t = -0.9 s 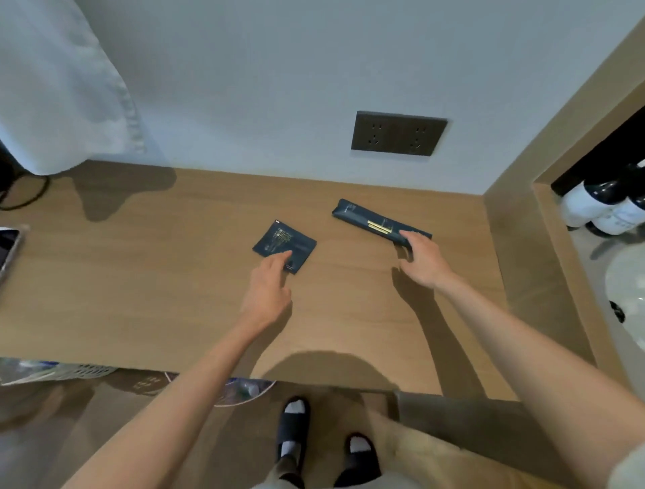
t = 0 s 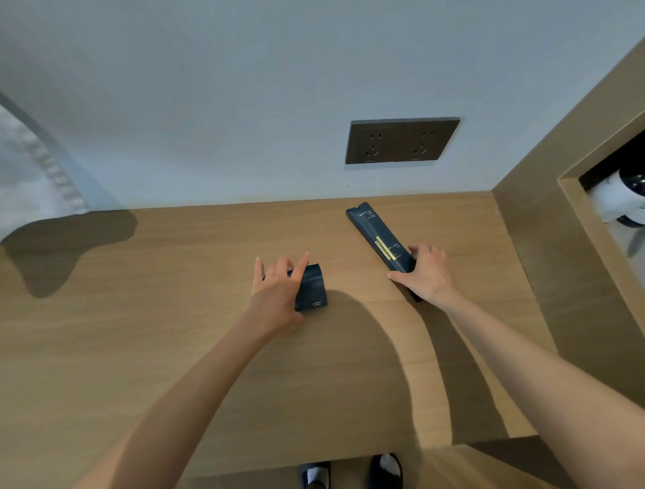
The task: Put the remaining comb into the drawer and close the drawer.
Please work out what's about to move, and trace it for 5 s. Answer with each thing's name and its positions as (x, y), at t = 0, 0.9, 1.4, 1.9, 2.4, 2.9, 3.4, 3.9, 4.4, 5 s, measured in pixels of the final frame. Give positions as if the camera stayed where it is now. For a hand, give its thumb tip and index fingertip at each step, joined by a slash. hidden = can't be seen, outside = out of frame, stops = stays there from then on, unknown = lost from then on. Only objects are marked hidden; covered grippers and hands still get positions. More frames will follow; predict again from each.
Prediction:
small square dark blue sachet: (300, 287) (332, 319) outside outside outside outside outside outside outside outside
long dark blue comb packet: (384, 248) (431, 297) outside hidden hidden outside outside outside outside outside
left hand: (297, 310)/(305, 251) (365, 343)/(297, 261) outside/(640, 428) outside outside outside outside outside outside outside
right hand: (386, 275)/(410, 251) (414, 317)/(422, 313) outside outside unknown

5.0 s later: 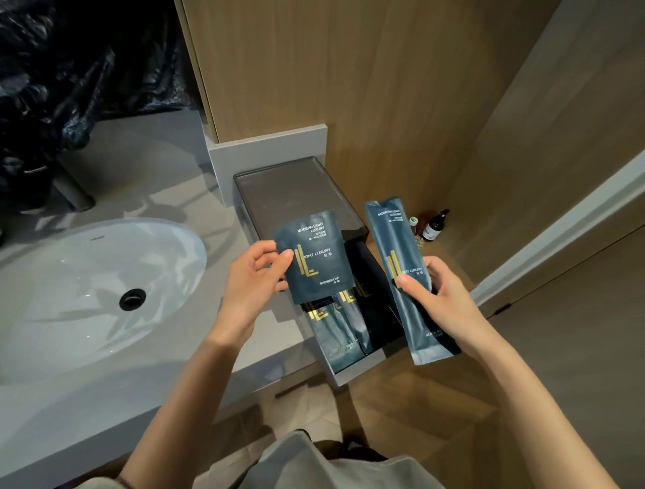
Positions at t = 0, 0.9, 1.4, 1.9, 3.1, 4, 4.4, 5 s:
small square dark blue sachet: (313, 257) (284, 266) (261, 278) (278, 279) (377, 313) (392, 315) stops
long dark blue comb packet: (409, 279) (373, 294) (360, 294) (360, 291) (372, 287) (372, 287) (372, 287) hidden
dark gray amenity box drawer: (351, 311) (351, 311) (351, 311) (351, 311) (351, 311) (351, 311) (345, 304) (332, 286)
left hand: (289, 251)/(289, 248) (257, 258)/(258, 253) (231, 271)/(230, 265) (250, 272)/(247, 269) (364, 307)/(344, 288) (385, 359)/(365, 319) (373, 367)/(354, 363) (336, 325)/(327, 310)
right hand: (398, 276)/(401, 265) (357, 285)/(362, 256) (339, 290)/(350, 255) (344, 324)/(335, 276) (402, 295)/(389, 280) (412, 359)/(389, 318) (410, 343)/(400, 330) (385, 303)/(378, 291)

